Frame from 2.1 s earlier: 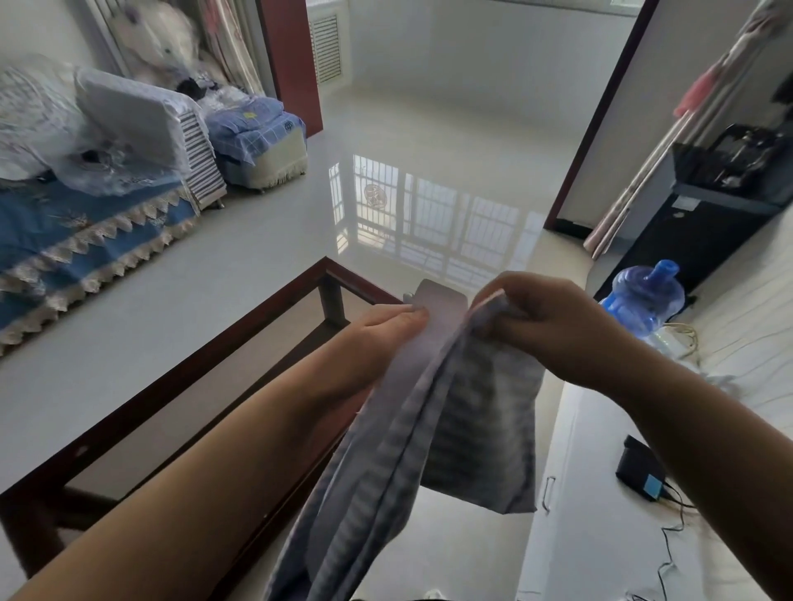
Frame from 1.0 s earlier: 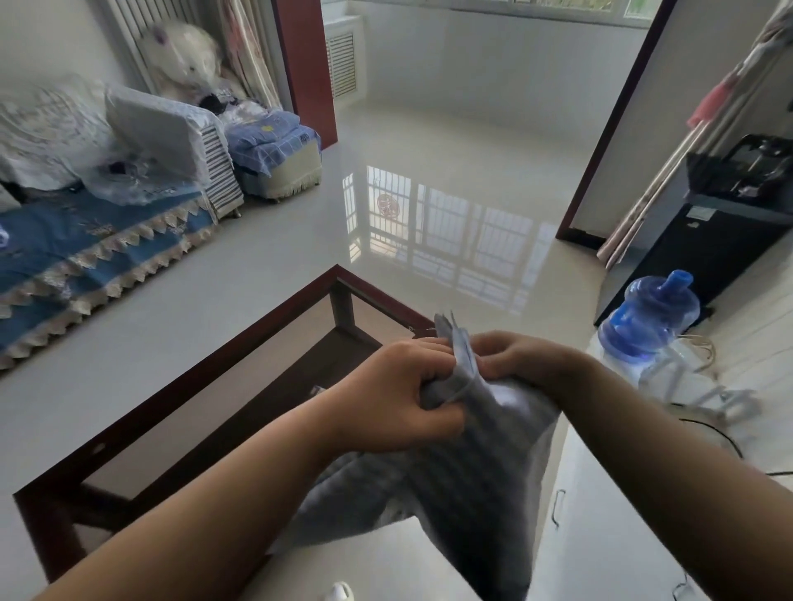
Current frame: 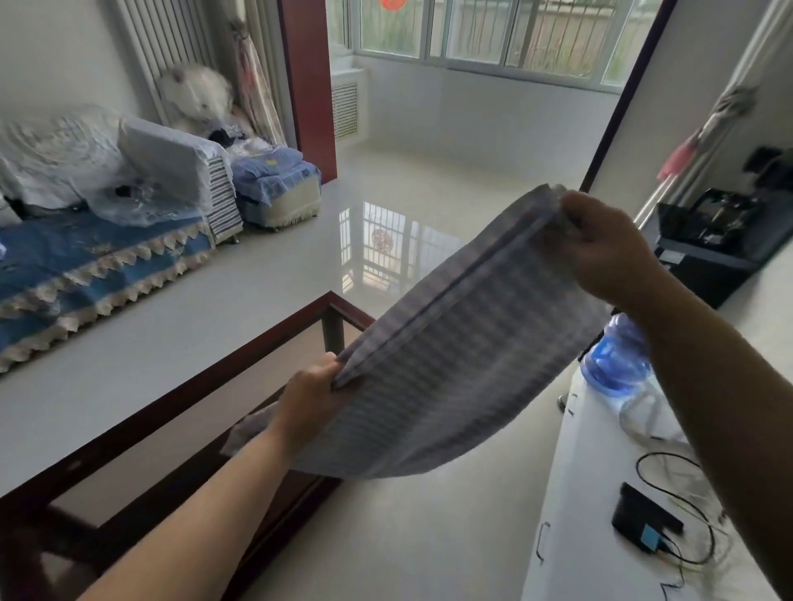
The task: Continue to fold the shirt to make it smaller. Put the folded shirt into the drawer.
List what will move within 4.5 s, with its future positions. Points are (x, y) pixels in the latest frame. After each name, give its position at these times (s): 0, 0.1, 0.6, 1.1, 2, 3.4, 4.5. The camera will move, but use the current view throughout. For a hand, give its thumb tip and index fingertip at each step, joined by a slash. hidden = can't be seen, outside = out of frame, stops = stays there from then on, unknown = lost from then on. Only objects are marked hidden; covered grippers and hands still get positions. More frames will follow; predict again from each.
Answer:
blue and white checked shirt: (452, 353) (470, 360) (401, 419) (351, 422) (360, 393) (485, 553) outside
left hand: (368, 376)/(350, 382) (371, 368)/(360, 342) (349, 344)/(341, 354) (342, 330)/(367, 338) (321, 315)/(336, 306) (474, 473)/(468, 470) outside
right hand: (524, 227)/(532, 233) (558, 225)/(554, 232) (569, 349)/(562, 326) (403, 395)/(396, 388) (449, 388)/(445, 361) (561, 523)/(554, 521) outside

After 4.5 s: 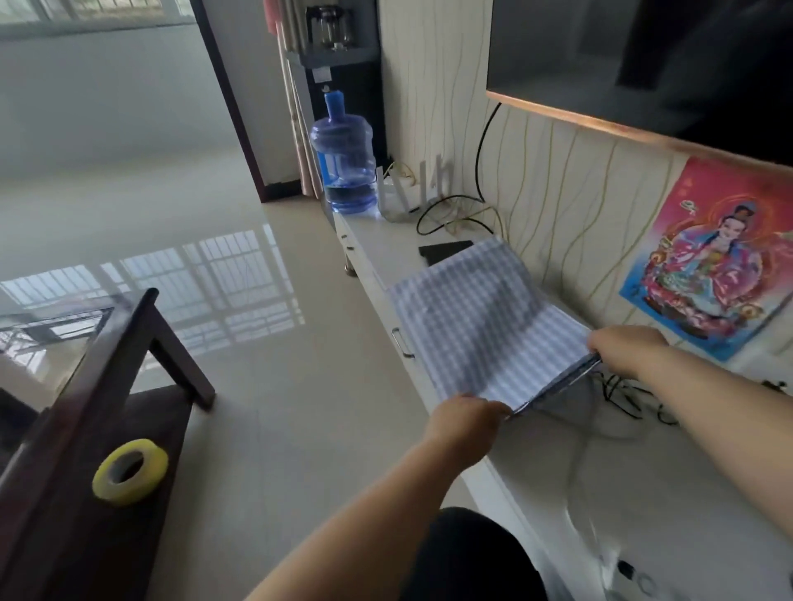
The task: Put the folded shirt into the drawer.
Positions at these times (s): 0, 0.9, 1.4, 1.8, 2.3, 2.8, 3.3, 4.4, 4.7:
blue and white checked shirt: (489, 328) (520, 348) (517, 355) (519, 353) (487, 328) (470, 327) (475, 332) (462, 327) (464, 330)
left hand: (492, 412)/(509, 402) (450, 405)/(472, 361) (467, 448)/(493, 406) (481, 443)/(501, 414) (420, 341)/(421, 353) (398, 344)/(395, 366) (415, 353)/(419, 358) (409, 334)/(406, 352) (405, 340)/(405, 353)
right hand: (607, 353)/(605, 360) (453, 343)/(453, 316) (501, 374)/(487, 350) (506, 386)/(488, 358) (557, 306)/(542, 341) (536, 334)/(549, 339) (555, 334)/(570, 314) (493, 282)/(512, 267) (514, 284)/(528, 294)

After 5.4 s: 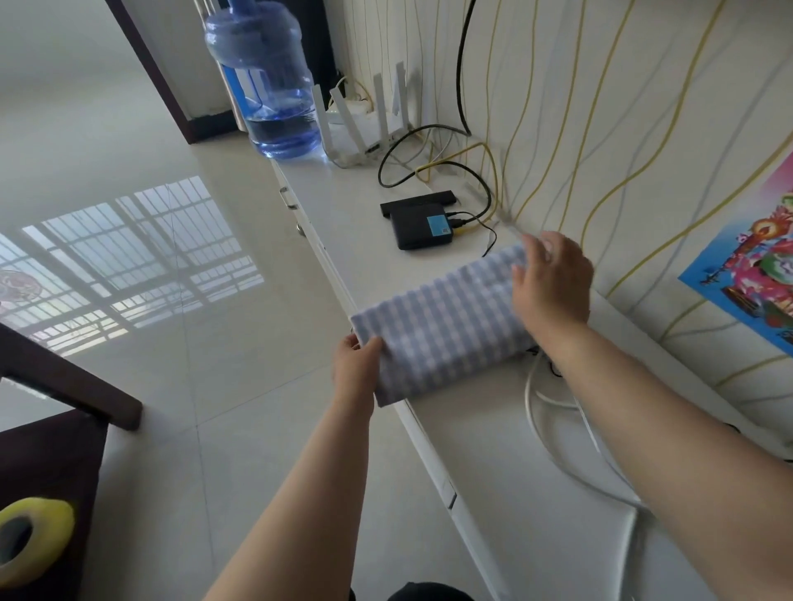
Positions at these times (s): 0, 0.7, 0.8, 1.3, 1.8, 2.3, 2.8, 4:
blue and white checked shirt: (449, 325) (480, 314) (481, 313) (482, 312) (476, 317) (458, 305) (330, 387) (362, 385)
white-fronted wooden drawer: hidden (371, 364) (372, 364) (330, 405) (327, 412) (331, 414) (294, 468) (324, 416)
left hand: (378, 344)/(380, 343) (366, 335)/(381, 352) (351, 332)/(374, 355) (241, 373)/(253, 401) (266, 407)/(264, 426) (274, 413)/(263, 437) (244, 351)/(322, 356) (235, 410)/(240, 427)
right hand: (518, 267)/(530, 243) (413, 361)/(415, 334) (414, 358)/(416, 335) (415, 363)/(419, 336) (487, 314)/(495, 335) (464, 307)/(480, 302) (345, 341)/(349, 333) (393, 364)/(395, 342)

